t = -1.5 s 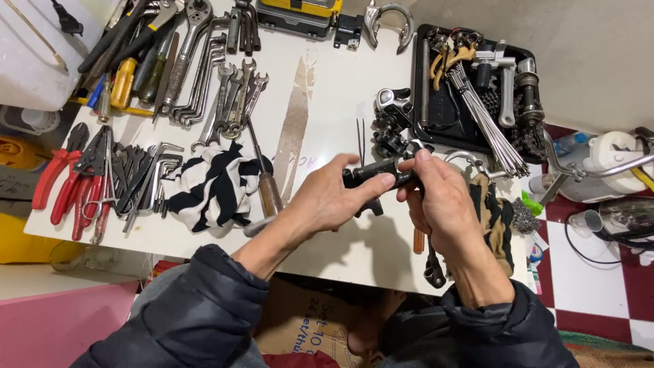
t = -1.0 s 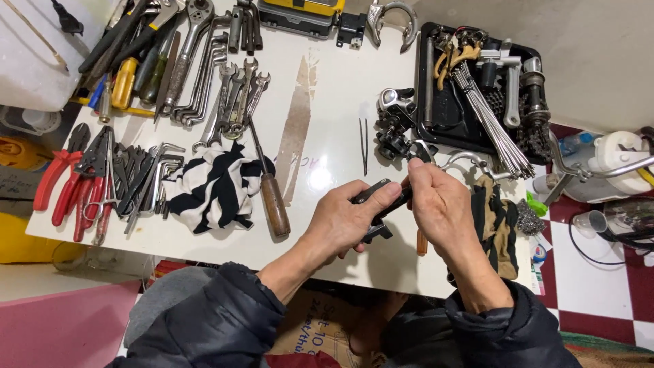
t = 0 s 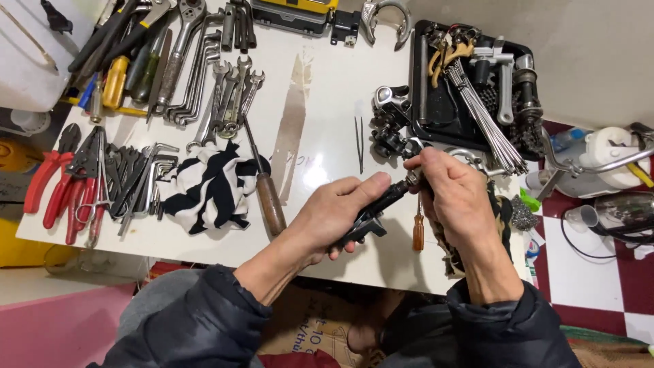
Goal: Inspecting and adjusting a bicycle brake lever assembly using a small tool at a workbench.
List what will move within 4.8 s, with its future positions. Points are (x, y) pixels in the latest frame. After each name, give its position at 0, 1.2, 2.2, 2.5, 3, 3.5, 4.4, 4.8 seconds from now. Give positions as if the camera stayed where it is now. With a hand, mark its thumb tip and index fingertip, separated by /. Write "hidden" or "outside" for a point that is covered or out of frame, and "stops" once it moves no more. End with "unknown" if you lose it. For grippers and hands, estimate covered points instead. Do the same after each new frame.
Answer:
black brake master cylinder with silver lever: (372, 212) (366, 211) (343, 151) (346, 151) (345, 152) (349, 154) stops
dark double-ended socket wrench: hidden hidden (364, 187) (371, 195) (387, 215) stops
small metal bolt: (413, 179) (422, 188) (385, 149) (387, 150) (384, 153) (386, 156) (385, 161) (386, 162)
left hand: (391, 169)/(378, 208) (389, 164)/(386, 213) (366, 154)/(347, 158) (369, 158)/(347, 157) (371, 166)/(346, 157) (375, 162)/(351, 160) (379, 170)/(353, 164) (380, 171)/(354, 165)
right hand: (432, 150)/(411, 166) (442, 163)/(406, 155) (354, 188)/(355, 181) (355, 197)/(351, 187) (413, 123)/(388, 160) (390, 159)/(385, 146) (391, 157)/(388, 157) (393, 156)/(388, 161)

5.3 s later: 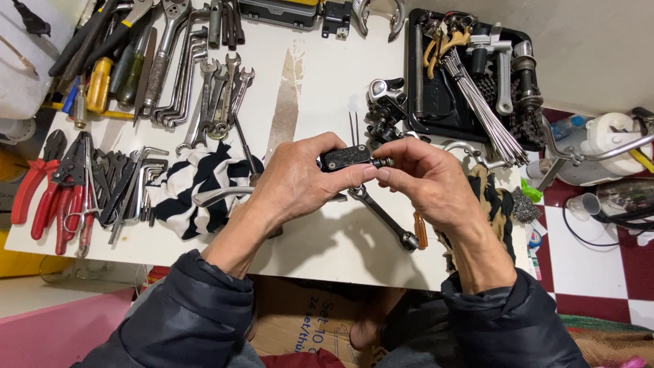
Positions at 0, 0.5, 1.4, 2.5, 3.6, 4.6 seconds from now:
right hand: (377, 173)/(375, 151) (382, 180)/(384, 159) (390, 174)/(389, 155) (391, 164)/(387, 162) (392, 154)/(387, 172) (394, 157)/(385, 170)

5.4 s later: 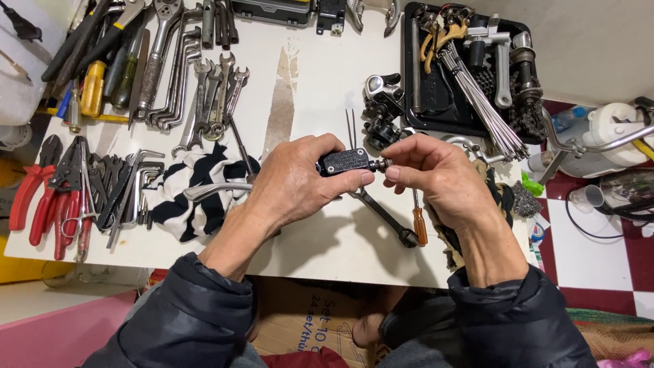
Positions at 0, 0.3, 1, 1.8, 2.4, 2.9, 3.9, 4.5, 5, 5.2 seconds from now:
right hand: (386, 171)/(384, 155) (386, 157)/(380, 170) (386, 172)/(384, 156) (387, 154)/(383, 173) (389, 160)/(383, 171) (390, 157)/(384, 175) (390, 156)/(382, 172) (390, 164)/(384, 164) (392, 160)/(386, 165) (393, 171)/(391, 152)

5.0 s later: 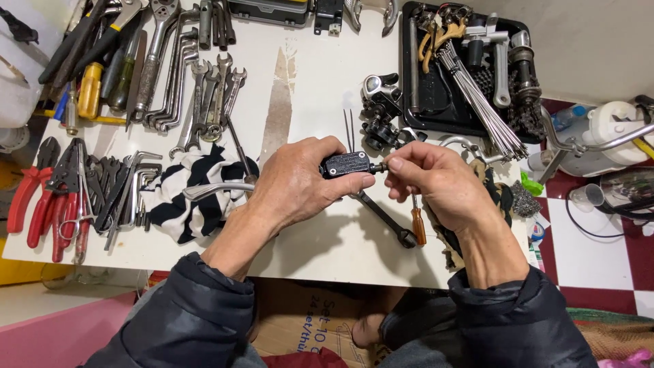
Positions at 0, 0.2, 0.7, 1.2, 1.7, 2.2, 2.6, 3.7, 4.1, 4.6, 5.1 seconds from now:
black brake master cylinder with silver lever: (346, 165) (344, 162) (340, 156) (341, 153) (345, 154) (346, 154) (347, 155) (337, 134) (335, 122) (350, 127) (350, 131)
small metal bolt: (383, 168) (387, 164) (391, 158) (398, 153) (404, 148) (405, 154) (405, 149) (385, 173) hidden hidden hidden
left hand: (368, 182)/(346, 163) (370, 183)/(347, 166) (367, 170)/(341, 159) (367, 166)/(341, 159) (370, 165)/(344, 158) (370, 170)/(345, 162) (370, 167)/(345, 160) (326, 94)/(344, 124) (323, 93)/(337, 112) (342, 99)/(343, 106) (340, 106)/(348, 113)
right hand: (390, 160)/(384, 165) (391, 172)/(389, 152) (397, 170)/(397, 149) (407, 159)/(398, 146) (413, 155)/(400, 145) (412, 159)/(401, 144) (412, 155)/(400, 137) (386, 183)/(391, 172) (380, 133)/(370, 144) (342, 187)/(354, 145) (356, 197)/(377, 139)

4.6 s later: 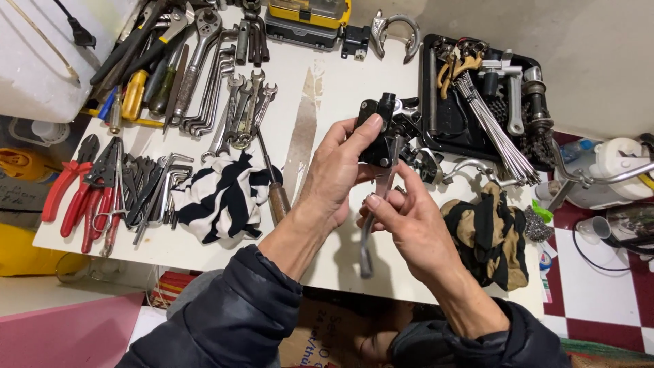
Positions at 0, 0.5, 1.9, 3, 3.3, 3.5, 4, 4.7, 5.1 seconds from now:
black brake master cylinder with silver lever: (380, 143) (381, 146) (352, 139) (354, 134) (356, 132) (355, 130) (360, 130) (365, 130) (358, 134)
dark double-ended socket wrench: (364, 219) (364, 219) (389, 219) (423, 214) (423, 212) (422, 212) (408, 219) (404, 224) (397, 227)
left hand: (379, 117)/(374, 123) (378, 123)/(379, 130) (345, 105)/(370, 129) (347, 105)/(371, 124) (350, 105)/(367, 117) (352, 106)/(373, 124) (371, 108)/(366, 124) (381, 121)/(364, 116) (372, 115)/(361, 124)
right hand: (368, 198)/(380, 161) (383, 208)/(405, 155) (382, 230)/(391, 213) (413, 170)/(427, 131) (413, 169)/(413, 141) (414, 174)/(409, 148) (399, 189)/(398, 158) (397, 194)/(399, 161) (389, 199)/(387, 168)

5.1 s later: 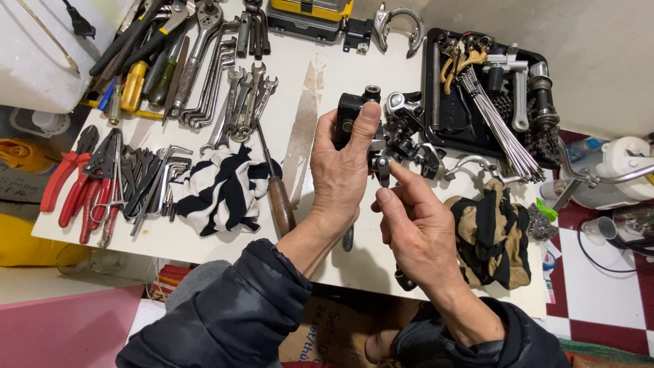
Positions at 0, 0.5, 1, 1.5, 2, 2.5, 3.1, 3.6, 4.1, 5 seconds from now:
black brake master cylinder with silver lever: (357, 125) (369, 127) (369, 136) (357, 138) (354, 137) (356, 140) (362, 138) (359, 150) (338, 150) (318, 142)
dark double-ended socket wrench: (393, 220) (407, 225) (403, 231) (382, 230) (378, 229) (381, 207) (380, 206) (374, 203) (368, 217) (346, 206)
left hand: (371, 105)/(360, 116) (391, 117)/(370, 115) (416, 144)/(368, 127) (397, 131)/(364, 141) (393, 130)/(362, 143) (397, 132)/(368, 147) (402, 133)/(369, 143) (367, 118)/(357, 140) (359, 158)/(348, 173) (335, 162)/(316, 160)
right hand: (387, 193)/(386, 161) (399, 186)/(396, 163) (395, 191)/(392, 172) (380, 195)/(377, 174) (379, 197)/(383, 173) (371, 217)/(385, 181) (365, 211)/(391, 175) (361, 201)/(386, 160) (347, 201)/(350, 172) (324, 198)/(343, 161)

